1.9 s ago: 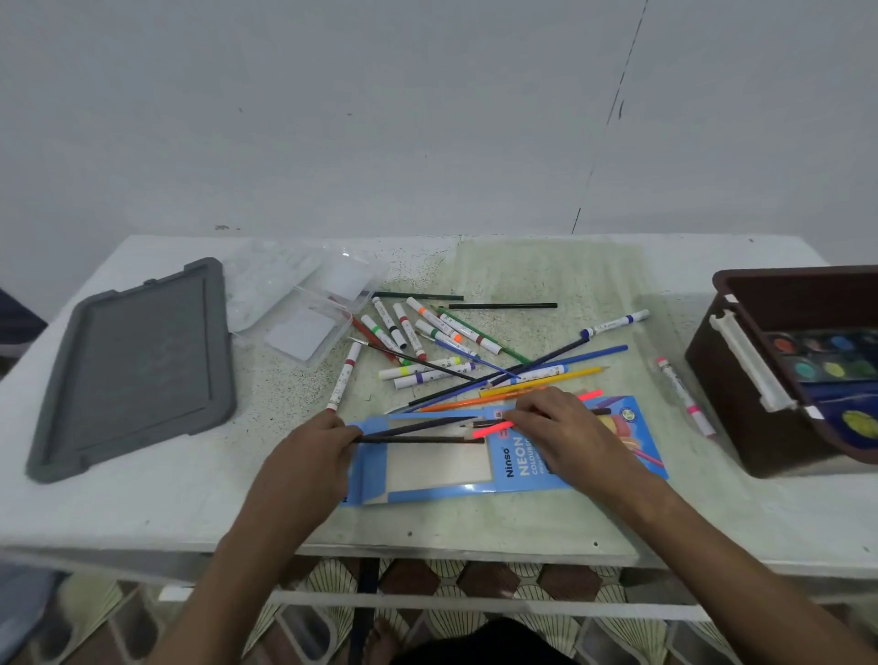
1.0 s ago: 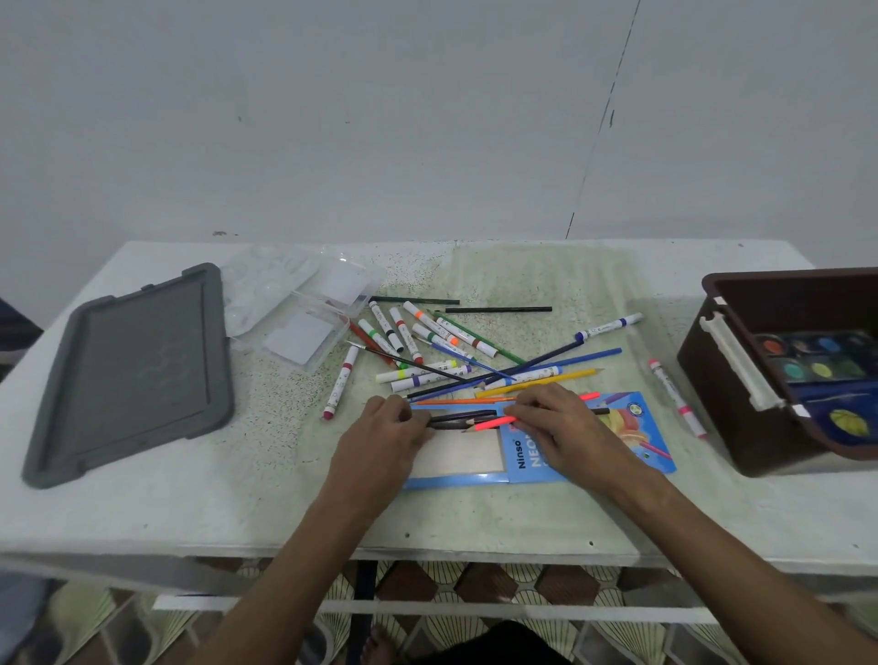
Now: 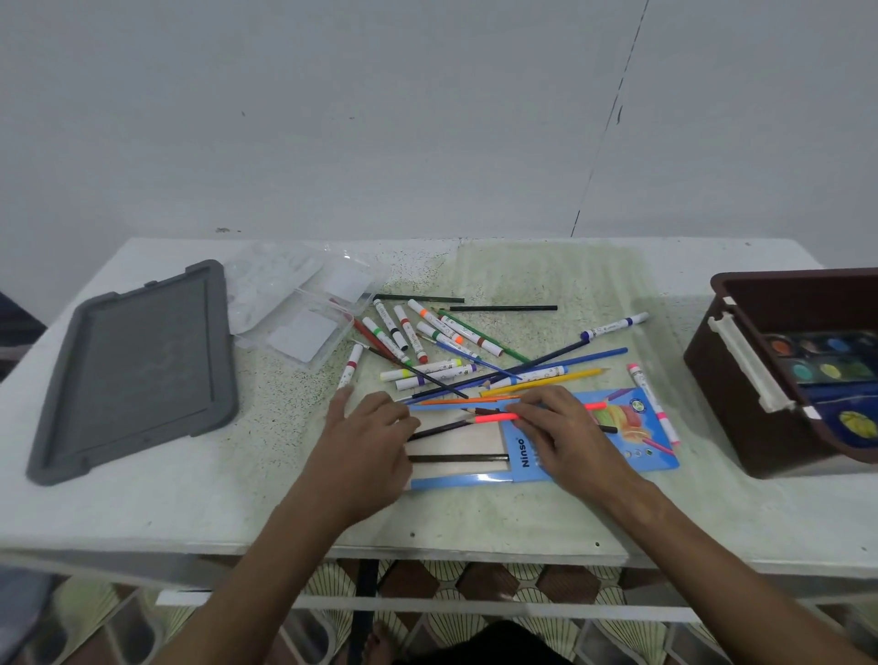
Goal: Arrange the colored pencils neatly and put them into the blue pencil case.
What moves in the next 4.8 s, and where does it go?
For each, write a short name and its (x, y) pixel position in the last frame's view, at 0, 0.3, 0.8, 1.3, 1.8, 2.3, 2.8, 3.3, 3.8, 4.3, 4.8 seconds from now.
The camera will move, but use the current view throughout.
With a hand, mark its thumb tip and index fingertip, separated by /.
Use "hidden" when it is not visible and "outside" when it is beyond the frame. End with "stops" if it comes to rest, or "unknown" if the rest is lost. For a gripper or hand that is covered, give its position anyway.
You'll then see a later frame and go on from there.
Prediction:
neon pink pencil: (532, 413) (543, 405) (537, 410) (521, 410) (499, 418) (412, 451) (436, 433) (457, 443) (463, 463) (459, 459) (462, 468)
pair of dark pencils: (446, 443) (464, 431) (459, 434) (459, 434) (459, 434) (459, 434) (459, 434) (464, 441) (470, 437) (466, 437) (464, 433)
dark brown pencil: (540, 418) (548, 412) (543, 415) (527, 417) (491, 413) (428, 430) (429, 423) (459, 427) (465, 436) (462, 434) (461, 429)
left hand: (401, 457)/(411, 439) (433, 448)/(433, 434) (385, 433)/(383, 420) (428, 421)/(405, 376) (456, 416)/(463, 404) (345, 451)/(359, 437) (357, 447)/(375, 436) (406, 476)/(416, 437) (432, 476)/(447, 450) (439, 452)/(445, 438) (446, 460)/(453, 440)
right hand: (517, 422)/(507, 405) (527, 409)/(515, 393) (519, 416)/(509, 401) (506, 422)/(493, 402) (497, 424)/(494, 405) (497, 425)/(502, 401) (493, 492)/(494, 395) (489, 492)/(494, 396) (490, 490)/(494, 396) (490, 488)/(494, 395) (489, 481)/(495, 391)

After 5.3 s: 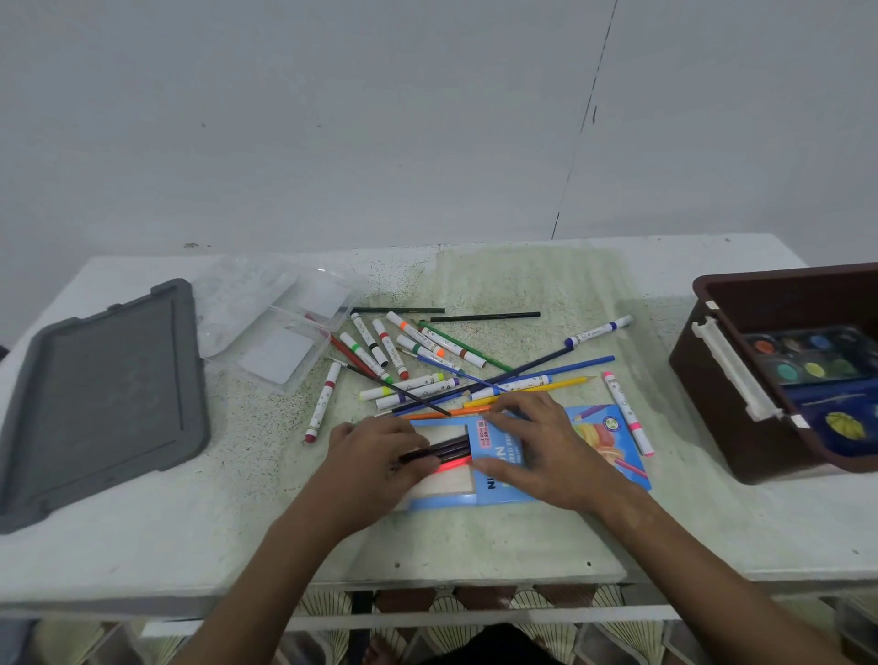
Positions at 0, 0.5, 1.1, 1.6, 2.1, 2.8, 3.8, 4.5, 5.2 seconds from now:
red pencil: (351, 357) (357, 359) (349, 355) (371, 270) (382, 266) (414, 296) (430, 378) (416, 418) (419, 446)
dark green pencil: (398, 310) (398, 310) (398, 310) (398, 310) (407, 304) (414, 311) (408, 382) (406, 424) (418, 435)
navy blue pencil: (524, 367) (506, 374) (515, 333) (493, 311) (496, 303) (510, 299) (485, 418) (490, 451) (499, 449)
black pencil: (486, 317) (486, 317) (486, 317) (477, 316) (486, 305) (500, 300) (474, 421) (482, 455) (489, 455)
left hand: (434, 453)/(431, 445) (329, 346)/(354, 333) (332, 345)/(353, 321) (366, 290)/(374, 278) (377, 260)/(406, 258) (409, 302)/(403, 306) (414, 383)/(421, 376) (396, 417)/(409, 409) (387, 441)/(402, 429)
right hand: (477, 461)/(479, 416) (528, 363)/(509, 356) (528, 331)/(517, 324) (511, 310)/(501, 314) (521, 306)/(505, 308) (524, 306)/(519, 312) (511, 413)/(494, 404) (522, 443)/(510, 436) (526, 441)/(511, 427)

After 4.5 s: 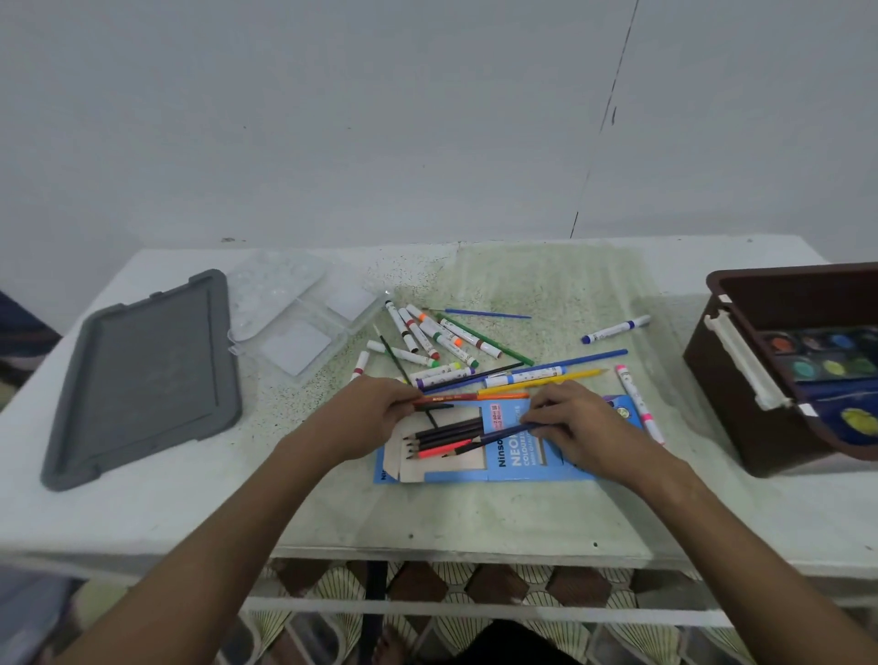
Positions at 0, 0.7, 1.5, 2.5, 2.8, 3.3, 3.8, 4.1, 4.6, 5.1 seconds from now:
red pencil: (432, 399) (434, 426) (461, 428) (457, 436) (456, 436) (456, 436) (456, 436) (456, 436) (456, 436) (461, 452)
dark green pencil: (423, 407) (434, 418) (463, 416) (458, 417) (458, 417) (456, 418) (453, 419) hidden hidden hidden
navy blue pencil: (502, 435) (511, 433) (509, 433) (512, 432) (512, 433) (520, 422) (422, 423) (445, 416) (447, 418) (457, 429)
black pencil: (494, 439) (501, 438) (500, 439) (502, 436) (502, 438) (515, 425) (403, 420) (432, 411) (448, 407) (454, 425)
left hand: (413, 399)/(426, 393) (404, 422)/(419, 413) (452, 432)/(458, 420) (437, 423)/(448, 415) (442, 406)/(453, 395) (484, 430)/(503, 413) (360, 423)/(374, 415) (389, 428)/(406, 413) (444, 424)/(447, 395) (440, 435)/(461, 414)
right hand: (534, 430)/(522, 422) (537, 428)/(523, 414) (536, 428)/(522, 416) (539, 430)/(527, 412) (536, 430)/(526, 416) (536, 431)/(525, 409) (519, 488)/(516, 386) (520, 488)/(516, 389) (521, 487)/(519, 389) (530, 487)/(518, 393)

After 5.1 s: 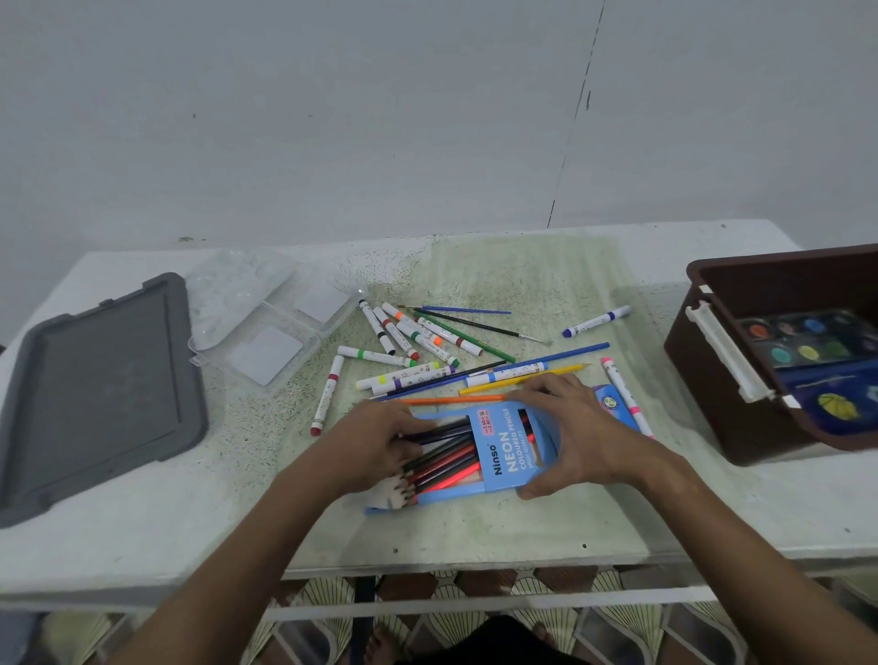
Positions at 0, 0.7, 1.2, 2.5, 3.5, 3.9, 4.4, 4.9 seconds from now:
navy blue pencil: (439, 435) (460, 442) (460, 444) (461, 450) (447, 452) stops
black pencil: (436, 429) (448, 433) (457, 436) (458, 439) (446, 438) stops
left hand: (422, 441)/(443, 417) (456, 451)/(470, 415) (455, 434)/(455, 400) (454, 442)/(476, 418) (440, 456)/(439, 452) (440, 435)/(443, 432) (466, 321)/(476, 321) (451, 328)/(465, 330)
right hand: (517, 491)/(502, 393) (512, 489)/(505, 390) (513, 489)/(507, 395) (510, 461)/(519, 389) (511, 439)/(509, 407) (511, 434)/(508, 408) (584, 348)/(566, 342) (579, 359)/(556, 347)

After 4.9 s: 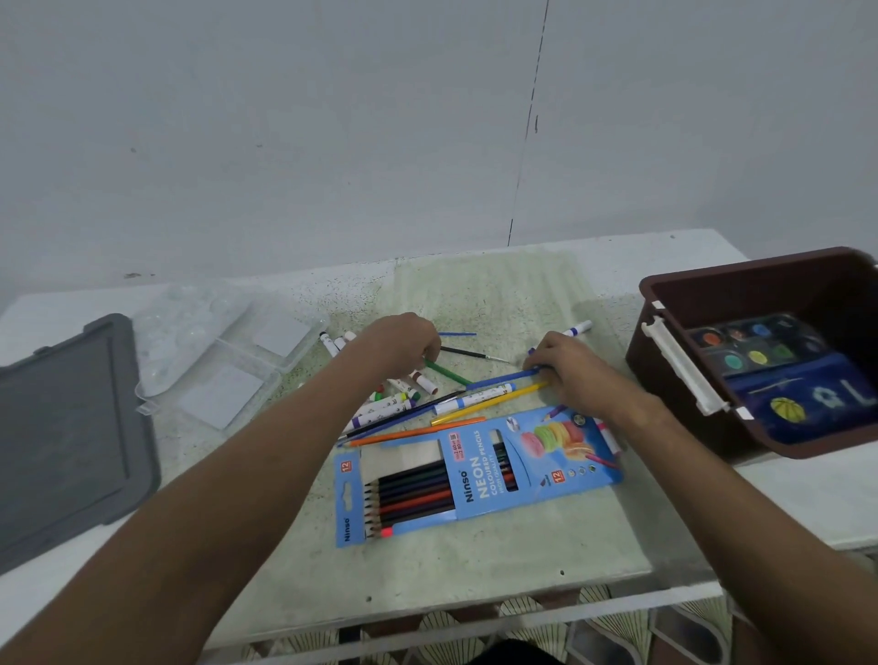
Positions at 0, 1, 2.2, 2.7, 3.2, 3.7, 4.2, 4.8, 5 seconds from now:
green pencil: (436, 367) (378, 399) (478, 363) (511, 396) (507, 389) (441, 338) (335, 444) (361, 464) (377, 466)
yellow pencil: (491, 402) (491, 402) (491, 402) (521, 396) (514, 391) (455, 345) (329, 449) (345, 462) (364, 464)
blue pencil: (508, 377) (412, 413) (582, 389) (584, 412) (587, 405) (544, 406) (448, 424) (442, 449) (439, 451)
orange pencil: (416, 432) (416, 432) (578, 391) (576, 410) (581, 404) (535, 408) (437, 431) (448, 448) (435, 447)
left hand: (417, 356)/(431, 356) (362, 415)/(361, 405) (467, 378)/(445, 387) (469, 399)/(476, 402) (460, 407)/(474, 404) (431, 361)/(432, 360) (346, 430)/(353, 447) (361, 445)/(318, 470) (369, 454)/(358, 437)
right hand: (546, 378)/(523, 367) (456, 418)/(438, 413) (587, 419)/(585, 431) (596, 442)/(580, 422) (596, 437)/(582, 419) (554, 434)/(543, 424) (476, 433)/(460, 425) (461, 452)/(454, 428) (460, 454)/(454, 427)

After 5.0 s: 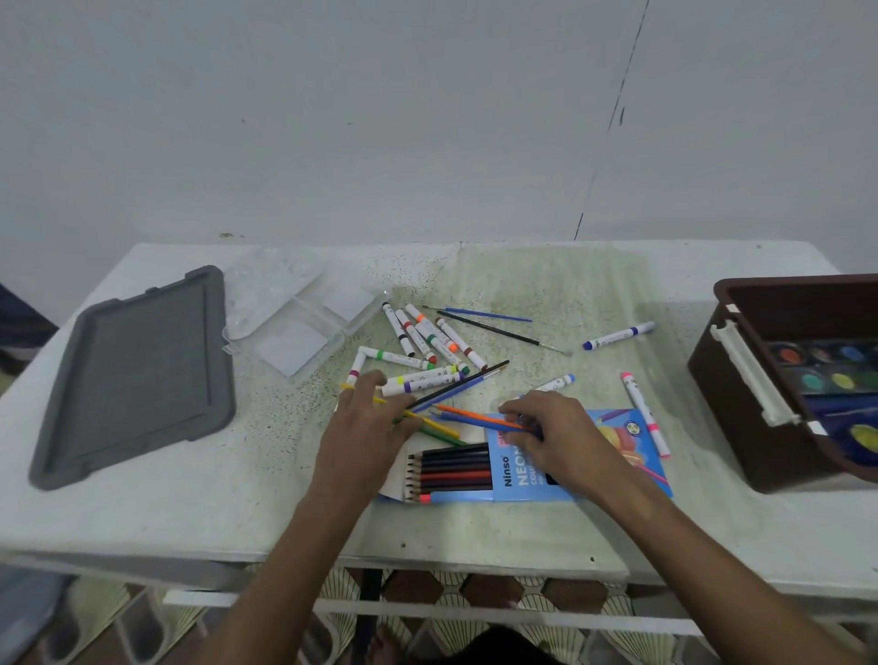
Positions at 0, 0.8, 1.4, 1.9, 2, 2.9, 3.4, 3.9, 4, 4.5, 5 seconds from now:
blue pencil case: (516, 457) (518, 461) (518, 461) (517, 462) (516, 461) (517, 458) (517, 459) (524, 459) (525, 461) (536, 468) (539, 466)
green pencil: (423, 428) (448, 430) (468, 440) (456, 440) (456, 440) (456, 440) (456, 440) (456, 440) (461, 445) hidden hidden
yellow pencil: (416, 417) (445, 424) (466, 433) (457, 431) (457, 431) (457, 431) (457, 431) (457, 431) (461, 433) hidden hidden
blue pencil: (483, 422) (489, 423) (492, 424) (498, 426) (483, 429) (456, 436) (458, 436) (458, 436) (461, 438) hidden hidden
orange pencil: (480, 417) (489, 417) (489, 418) (500, 420) (486, 422) (458, 425) (458, 425) (458, 425) (460, 427) hidden hidden
left hand: (417, 416)/(409, 399) (437, 419)/(441, 401) (452, 434)/(457, 416) (468, 412)/(477, 397) (447, 415)/(459, 402) (418, 426)/(434, 413) (424, 417)/(427, 405) (422, 454)/(416, 428) (426, 457)/(420, 430) (472, 456)/(470, 437) (464, 440)/(471, 420)
right hand: (503, 429)/(500, 404) (512, 433)/(508, 410) (512, 433)/(505, 412) (509, 437)/(504, 410) (509, 439)/(507, 409) (504, 442)/(501, 410) (516, 453)/(517, 416) (543, 464)/(545, 426) (539, 467)/(544, 428) (522, 477)/(529, 432) (519, 482)/(525, 428)

